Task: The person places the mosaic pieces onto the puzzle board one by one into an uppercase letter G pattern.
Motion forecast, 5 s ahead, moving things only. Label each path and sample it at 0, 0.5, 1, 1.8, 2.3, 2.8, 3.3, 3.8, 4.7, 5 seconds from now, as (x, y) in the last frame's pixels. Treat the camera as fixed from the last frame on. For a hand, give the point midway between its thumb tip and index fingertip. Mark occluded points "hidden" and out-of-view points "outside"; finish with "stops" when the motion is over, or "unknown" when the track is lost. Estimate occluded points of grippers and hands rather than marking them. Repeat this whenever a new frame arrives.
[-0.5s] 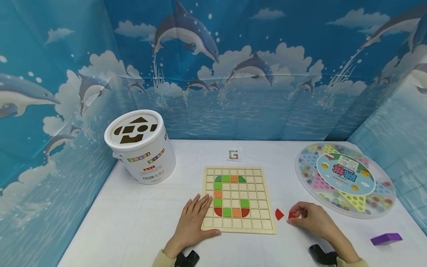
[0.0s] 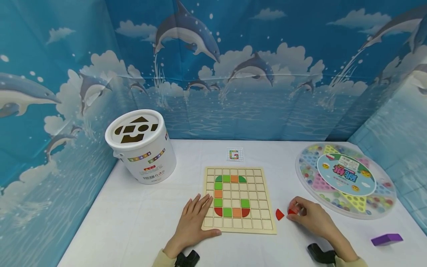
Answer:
red quarter-circle mosaic piece: (292, 212) (267, 196) (247, 192) (244, 194) stops
red quarter-circle mosaic piece: (280, 214) (280, 214) (280, 214) (280, 214) (280, 214) (280, 214) (279, 214) (283, 211) (285, 207) (283, 204)
right hand: (294, 213) (272, 198) (252, 194) (250, 194) (252, 196) (275, 202) (284, 212) (286, 211) (291, 209) (287, 205)

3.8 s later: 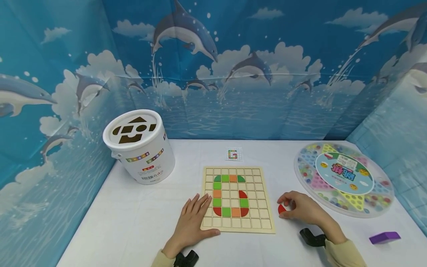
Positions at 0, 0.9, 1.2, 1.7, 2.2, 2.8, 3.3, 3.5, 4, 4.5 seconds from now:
red quarter-circle mosaic piece: (282, 210) (284, 206) (282, 203) (255, 188) (236, 192) stops
right hand: (285, 210) (290, 209) (286, 205) (259, 192) (242, 194) stops

